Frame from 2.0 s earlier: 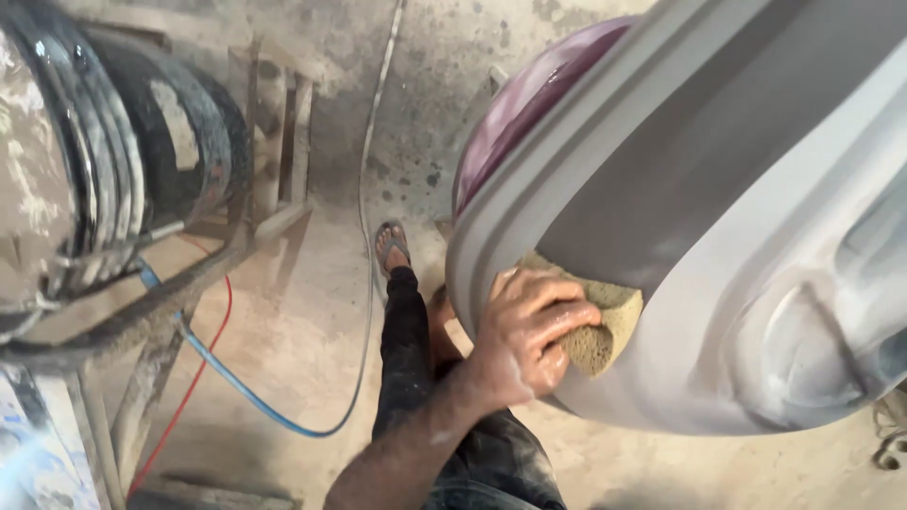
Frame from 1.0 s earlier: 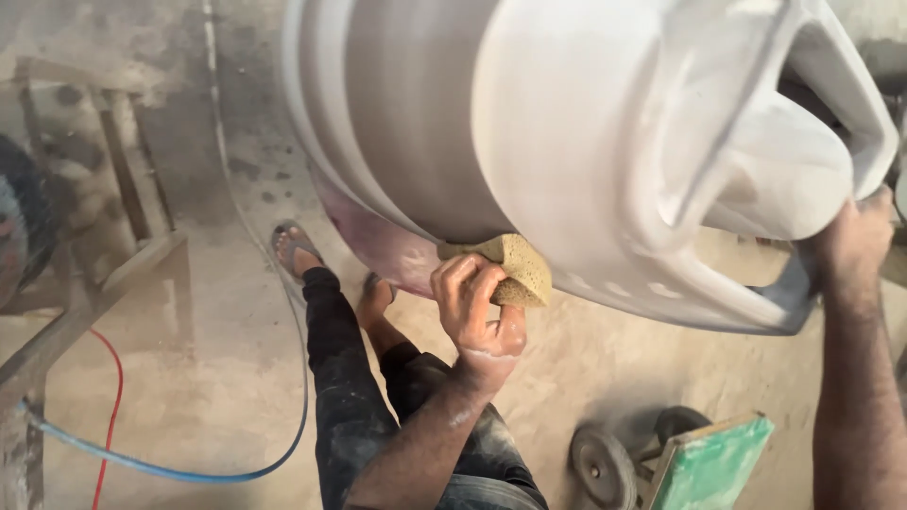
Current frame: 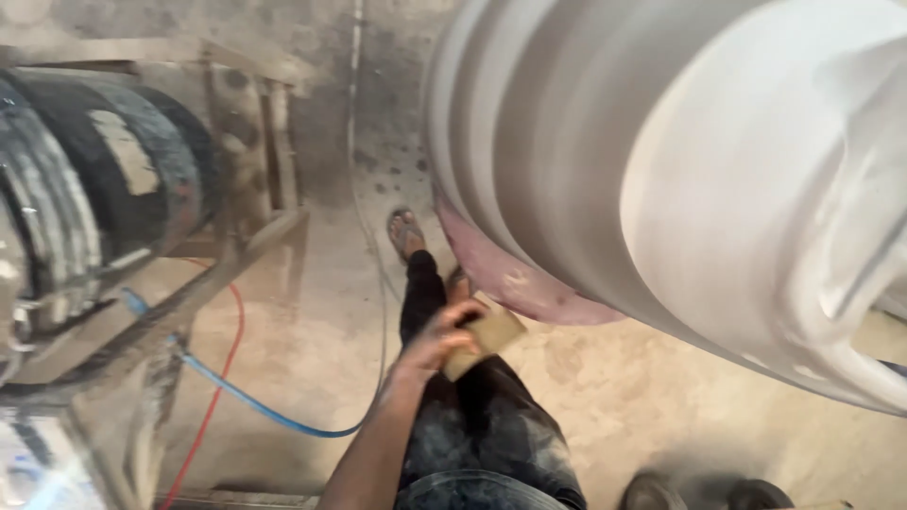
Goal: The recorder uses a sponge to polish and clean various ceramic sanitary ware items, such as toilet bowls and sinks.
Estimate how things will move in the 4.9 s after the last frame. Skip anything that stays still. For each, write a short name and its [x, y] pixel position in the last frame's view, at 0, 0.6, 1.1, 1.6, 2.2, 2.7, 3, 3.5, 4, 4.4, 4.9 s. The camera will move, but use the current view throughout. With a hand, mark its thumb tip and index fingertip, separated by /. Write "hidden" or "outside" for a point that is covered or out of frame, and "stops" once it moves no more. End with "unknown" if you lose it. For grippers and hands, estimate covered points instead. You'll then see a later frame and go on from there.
grey ceramic toilet bowl: hidden hidden [708, 268] [718, 229] [687, 205] [656, 181] [684, 195] [718, 261] [685, 272] [690, 247] [712, 261]
yellow sponge: [485, 337] [286, 257] [827, 26] [793, 212] [639, 329] [641, 311] [659, 361] outside [582, 435] [565, 390] [488, 271]
round purple turntable: hidden hidden hidden [483, 144] [553, 43] [438, 269] [431, 210] [457, 141] [449, 161] [477, 190] [507, 176]
left hand: [475, 350]/[489, 322] [241, 262]/[287, 196] [761, 3]/outside [765, 181]/[867, 178] [666, 363]/[706, 341] [652, 351]/[698, 324] [660, 400]/[721, 385] [586, 503]/[622, 495] [510, 488]/[526, 410] [519, 415]/[532, 409] [464, 305]/[465, 285]

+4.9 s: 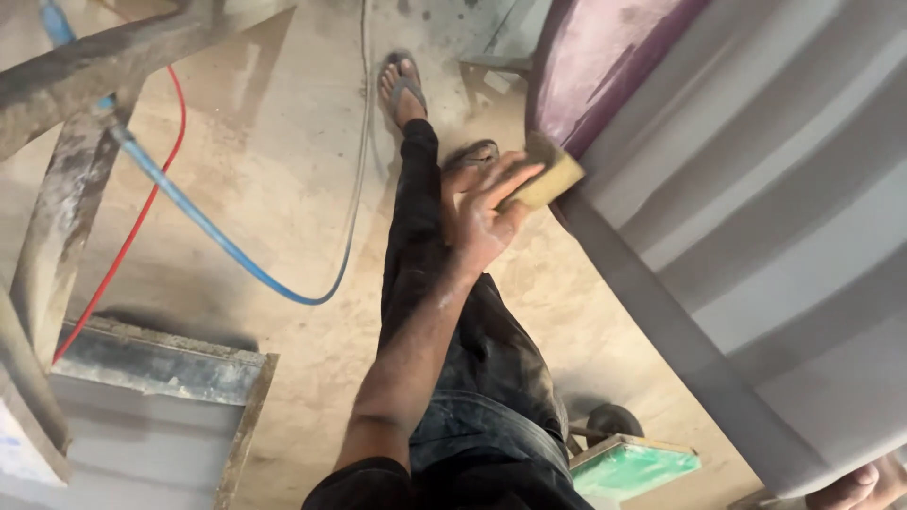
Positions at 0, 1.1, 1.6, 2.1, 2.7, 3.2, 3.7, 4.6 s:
grey ceramic toilet bowl: [765, 241] [782, 185] [788, 184] [777, 196] [737, 197] [716, 206] [720, 220] [772, 239]
yellow sponge: [546, 176] [796, 391] [622, 180] [650, 172] [223, 21] outside hidden hidden
small thin metal tool: hidden hidden hidden hidden hidden outside [312, 284] [609, 275]
round purple turntable: [595, 71] [535, 82] [561, 97] stops
left hand: [518, 205]/[532, 182] [717, 468]/[792, 423] [601, 243]/[599, 163] [631, 229]/[655, 206] [234, 151]/[90, 15] [292, 145]/[278, 125] [203, 163]/[205, 172] [605, 308]/[614, 298]
right hand: [863, 462]/[828, 453] outside/[862, 264] outside outside/[824, 246] [868, 285]/[804, 269] [776, 273]/[788, 351] [776, 317]/[783, 368] outside/[776, 312]

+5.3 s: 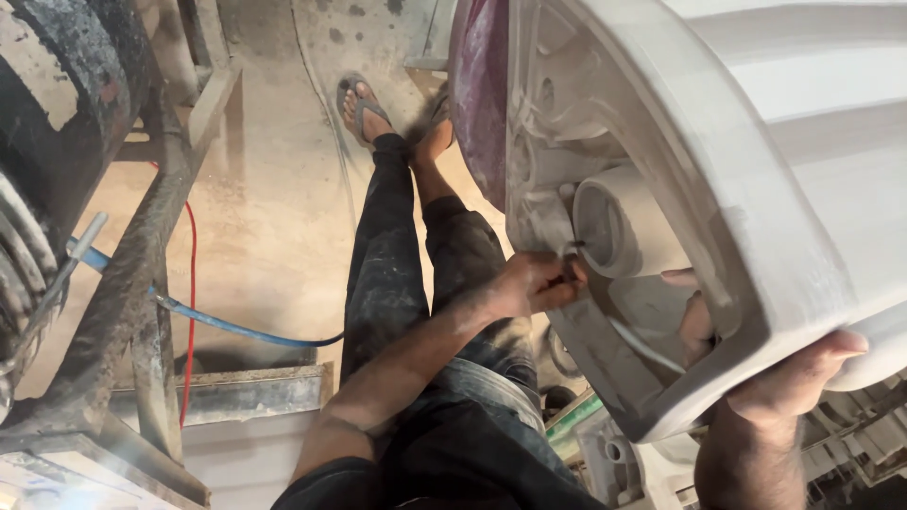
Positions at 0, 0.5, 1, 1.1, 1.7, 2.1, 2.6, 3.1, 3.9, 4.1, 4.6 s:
grey ceramic toilet bowl: [709, 198] [707, 195] [701, 194] [700, 193] [698, 198] [699, 193] [691, 195] [689, 195] [691, 195] [691, 192] [676, 237]
left hand: [574, 289]/[579, 276] [575, 287]/[578, 274] [574, 287]/[579, 273] [574, 288]/[579, 274] [576, 294]/[579, 278] [574, 295]/[578, 277] [566, 293]/[571, 278] [564, 281]/[567, 265] [558, 281]/[561, 268] [557, 288]/[559, 272] [556, 286]/[561, 277]
right hand: [859, 347]/[736, 257] [834, 356]/[719, 292] [868, 342]/[717, 254] [865, 340]/[725, 253] [862, 345]/[719, 243] [858, 342]/[712, 259] [852, 348]/[717, 239] [862, 349]/[713, 263] [751, 311]/[828, 317] [798, 334]/[804, 272] [836, 371]/[712, 254]

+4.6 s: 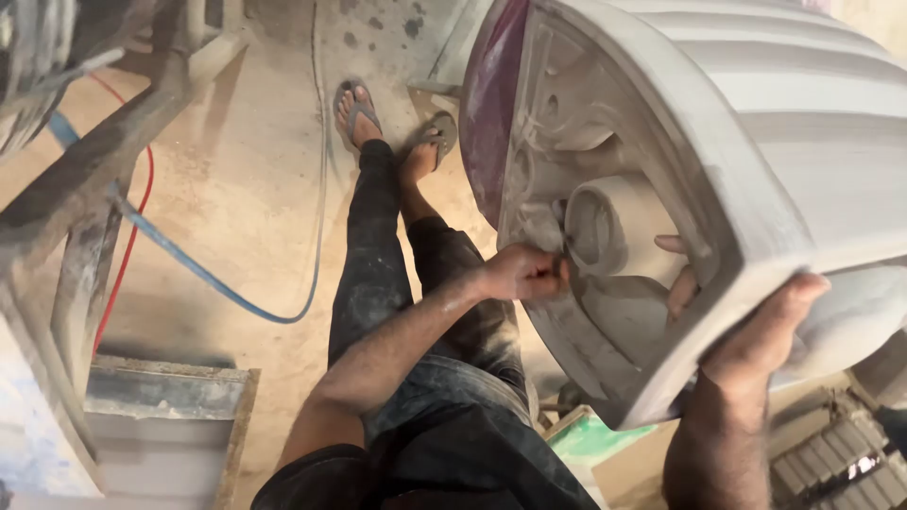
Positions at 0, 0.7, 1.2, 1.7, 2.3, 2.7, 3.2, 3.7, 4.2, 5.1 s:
grey ceramic toilet bowl: [694, 198] [774, 318] [794, 342] [796, 308] [777, 311] [769, 288] [793, 265] [813, 231] [824, 234] [745, 161]
small thin metal tool: [563, 256] [353, 227] hidden hidden hidden hidden hidden hidden hidden hidden
round purple turntable: [490, 99] [490, 99] [490, 99] [634, 150] [507, 212] [503, 190] [533, 139] [607, 123] [620, 113] outside
left hand: [555, 282]/[560, 276] [386, 246]/[395, 247] [218, 212]/[230, 204] [323, 187]/[327, 188] [362, 206]/[370, 199] [414, 212]/[419, 205] [450, 224]/[456, 217] [407, 208]/[415, 195] [462, 263]/[464, 248] [187, 393]/[169, 366]
right hand: [821, 288]/[716, 227] [679, 290]/[677, 258] [703, 260]/[687, 220] outside/[825, 105] [719, 298]/[751, 230] [764, 241]/[749, 214] [896, 160]/[834, 168] outside outside [902, 27]/outside

